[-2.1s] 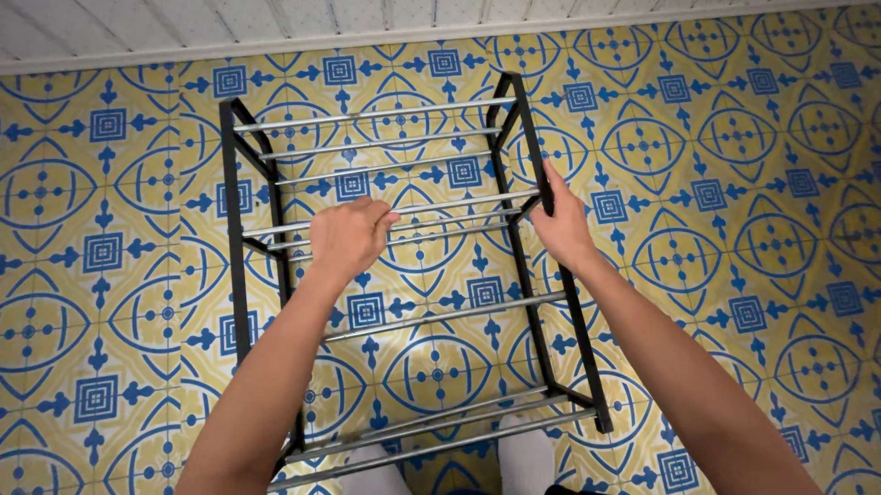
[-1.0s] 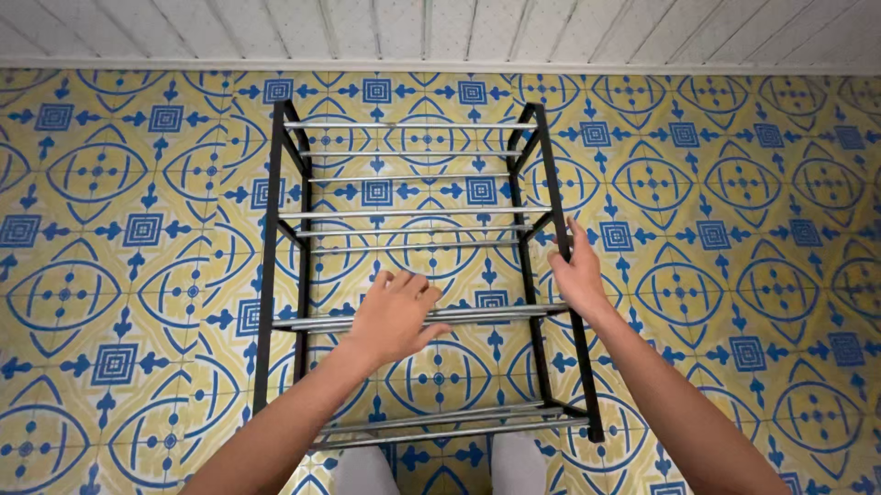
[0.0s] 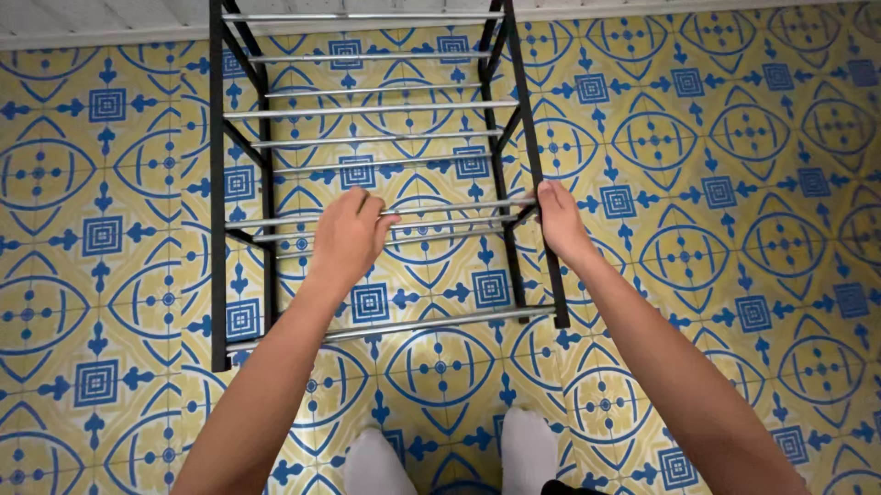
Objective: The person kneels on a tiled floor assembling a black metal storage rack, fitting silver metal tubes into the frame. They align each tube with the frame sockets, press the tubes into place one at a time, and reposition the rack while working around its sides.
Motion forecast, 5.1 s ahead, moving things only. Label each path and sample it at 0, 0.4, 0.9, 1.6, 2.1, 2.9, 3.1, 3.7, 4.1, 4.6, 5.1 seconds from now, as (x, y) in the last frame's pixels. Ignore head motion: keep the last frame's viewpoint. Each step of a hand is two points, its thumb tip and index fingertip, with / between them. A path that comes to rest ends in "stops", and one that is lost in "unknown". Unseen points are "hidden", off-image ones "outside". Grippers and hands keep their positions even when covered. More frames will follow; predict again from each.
black metal rack with silver tubes: (385, 172) (387, 172) (388, 173) (390, 175) (386, 180) (385, 168) (383, 173) (384, 176) (385, 172) (378, 152) (381, 150)
left hand: (398, 217)/(385, 210) (398, 212)/(385, 215) (404, 213)/(381, 216) (404, 210)/(385, 226) (394, 223)/(378, 216) (396, 218)/(381, 222) (396, 213)/(382, 221) (390, 217)/(379, 219) (389, 211)/(379, 218) (381, 191)/(374, 195) (419, 278)/(405, 255)
right hand: (544, 184)/(530, 201) (544, 179)/(530, 193) (544, 179)/(530, 194) (544, 180)/(531, 197) (541, 180)/(529, 194) (545, 180)/(531, 196) (544, 182)/(530, 198) (543, 181)/(531, 194) (543, 178)/(532, 194) (537, 169)/(532, 176) (539, 217)/(529, 228)

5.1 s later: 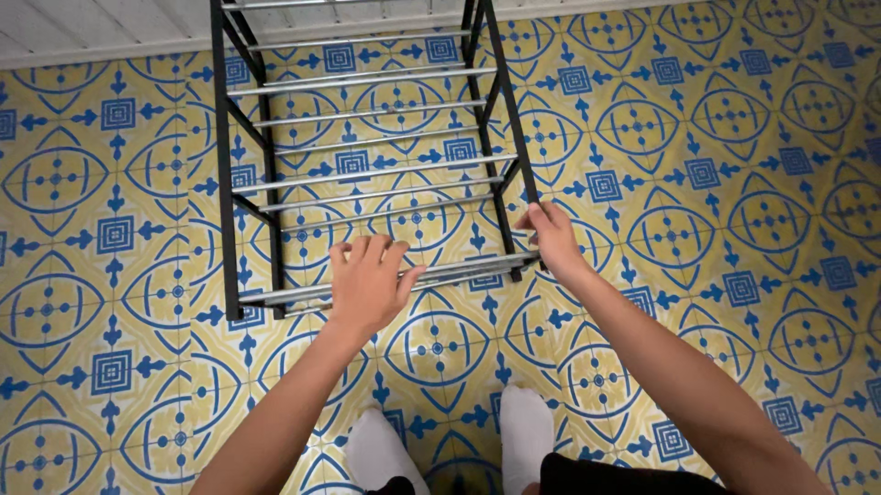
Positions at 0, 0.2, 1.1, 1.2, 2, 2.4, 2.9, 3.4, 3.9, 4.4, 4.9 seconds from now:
left hand: (417, 268)/(402, 246) (406, 265)/(388, 254) (394, 262)/(385, 264) (394, 264)/(385, 267) (399, 264)/(384, 258) (395, 258)/(386, 261) (399, 260)/(387, 264) (404, 264)/(387, 255) (402, 258)/(393, 257) (403, 257)/(394, 268) (406, 274)/(404, 268)
right hand: (534, 204)/(525, 216) (537, 193)/(526, 207) (533, 188)/(523, 206) (532, 188)/(523, 205) (535, 191)/(524, 215) (536, 190)/(528, 216) (535, 191)/(528, 215) (532, 195)/(527, 217) (533, 193)/(527, 217) (535, 194)/(529, 217) (551, 198)/(530, 220)

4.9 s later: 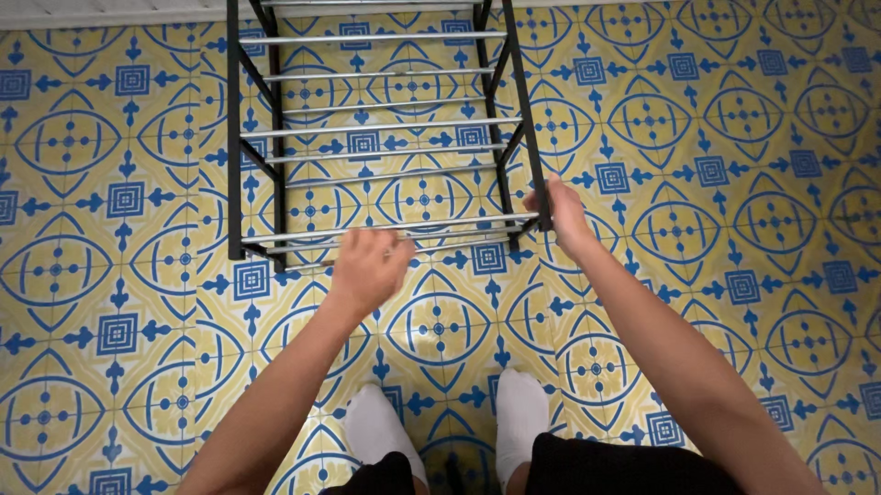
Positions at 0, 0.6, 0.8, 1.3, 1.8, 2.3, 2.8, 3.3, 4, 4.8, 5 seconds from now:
black metal rack with silver tubes: (383, 100) (380, 97) (382, 95) (380, 92) (372, 99) (345, 133) (332, 148) (331, 167) (391, 171) (351, 151) (370, 151)
left hand: (407, 247)/(405, 241) (400, 242)/(387, 233) (401, 241)/(389, 239) (400, 233)/(390, 238) (383, 268)/(378, 249) (242, 250)/(233, 235) (192, 265)/(200, 268) (212, 269)/(221, 269) (283, 223)/(291, 217) (383, 123)/(359, 129) (455, 106)/(423, 106)
right hand: (557, 180)/(535, 202) (524, 226)/(526, 218) (526, 226)/(527, 218) (525, 225)/(529, 216) (550, 179)/(548, 151) (328, 279)/(311, 246) (226, 257)/(237, 236) (220, 237)/(243, 235) (378, 206)/(400, 193) (509, 188)/(498, 186) (543, 153)/(557, 112)

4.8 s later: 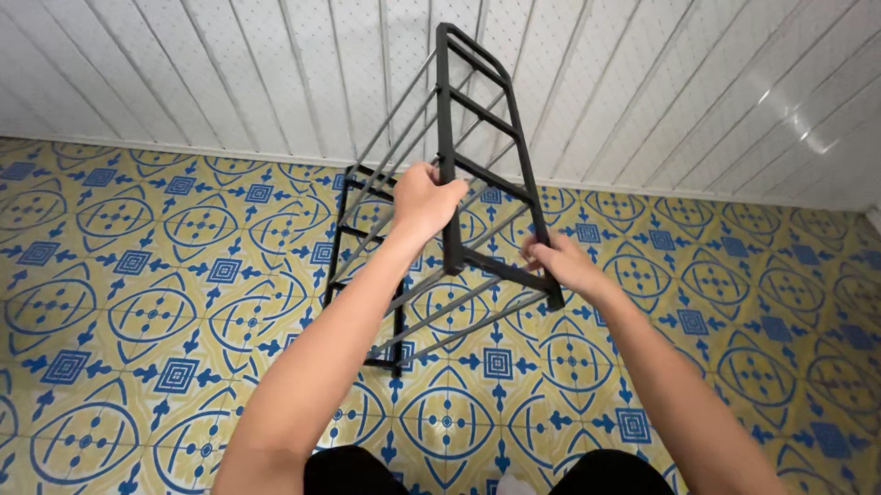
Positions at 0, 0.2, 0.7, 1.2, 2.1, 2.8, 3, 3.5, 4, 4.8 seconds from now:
black metal rack with silver tubes: (434, 206) (447, 205) (453, 210) (453, 211) (466, 209) (464, 208) stops
left hand: (460, 186)/(444, 191) (502, 182)/(483, 183) (545, 223)/(536, 217) (515, 266)/(506, 263) (501, 297)/(495, 291) (502, 287)/(492, 285) (501, 288)/(490, 286) (499, 290)/(490, 286) (488, 293)/(481, 281) (452, 286)/(448, 285)
right hand: (531, 247)/(523, 249) (553, 219)/(563, 200) (543, 248)/(546, 229) (558, 256)/(558, 237) (579, 287)/(566, 293) (577, 289)/(565, 300) (575, 289)/(564, 299) (575, 287)/(563, 298) (585, 278)/(572, 283) (574, 269)/(561, 281)

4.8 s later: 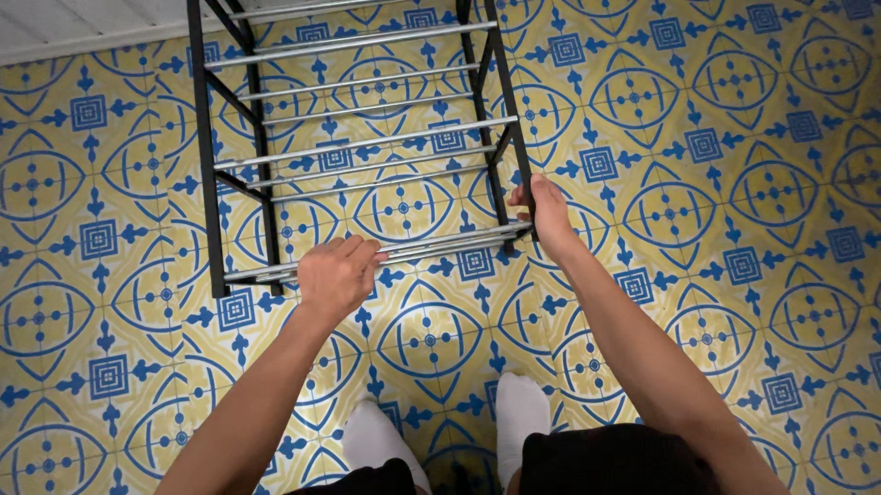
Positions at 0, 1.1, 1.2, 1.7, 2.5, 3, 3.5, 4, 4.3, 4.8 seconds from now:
black metal rack with silver tubes: (366, 121) (365, 116) (367, 115) (364, 121) (360, 123) (357, 142) (358, 139) (358, 130) stops
left hand: (383, 251)/(377, 251) (393, 250)/(376, 255) (395, 251)/(375, 255) (390, 254)/(370, 249) (385, 252)/(369, 256) (389, 279)/(369, 279) (404, 187)/(396, 162) (405, 174)/(397, 172) (400, 168)/(392, 171) (398, 164)/(391, 165)
right hand: (540, 174)/(525, 193) (541, 175)/(524, 194) (542, 176)/(526, 193) (537, 176)/(520, 197) (538, 175)/(522, 199) (529, 198)/(520, 222) (503, 162)/(512, 128) (508, 164)/(515, 135) (512, 167)/(520, 134) (514, 168)/(521, 130)

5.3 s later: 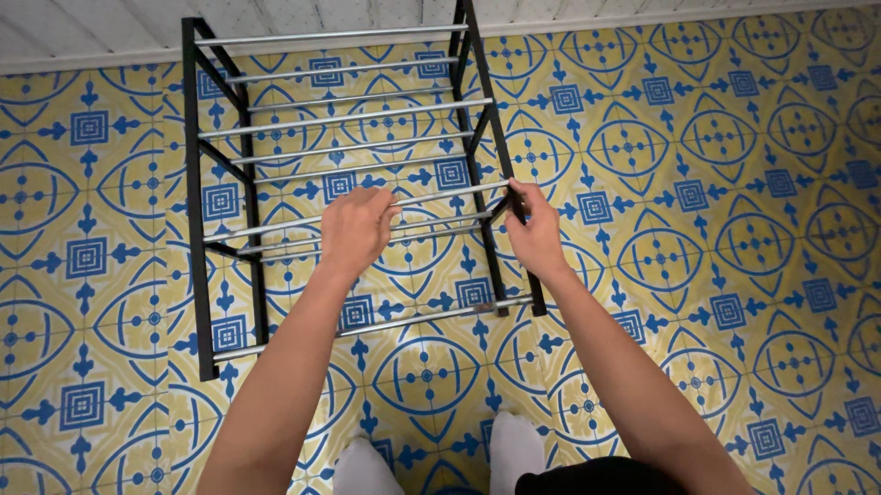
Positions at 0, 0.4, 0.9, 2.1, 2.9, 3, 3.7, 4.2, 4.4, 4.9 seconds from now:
left hand: (399, 206)/(390, 206) (404, 209)/(394, 204) (443, 199)/(477, 175) (440, 208)/(472, 183) (447, 212)/(474, 188) (449, 211)/(468, 186) (368, 217)/(363, 213) (369, 214)/(367, 216) (370, 214)/(368, 219) (392, 212)/(378, 210)

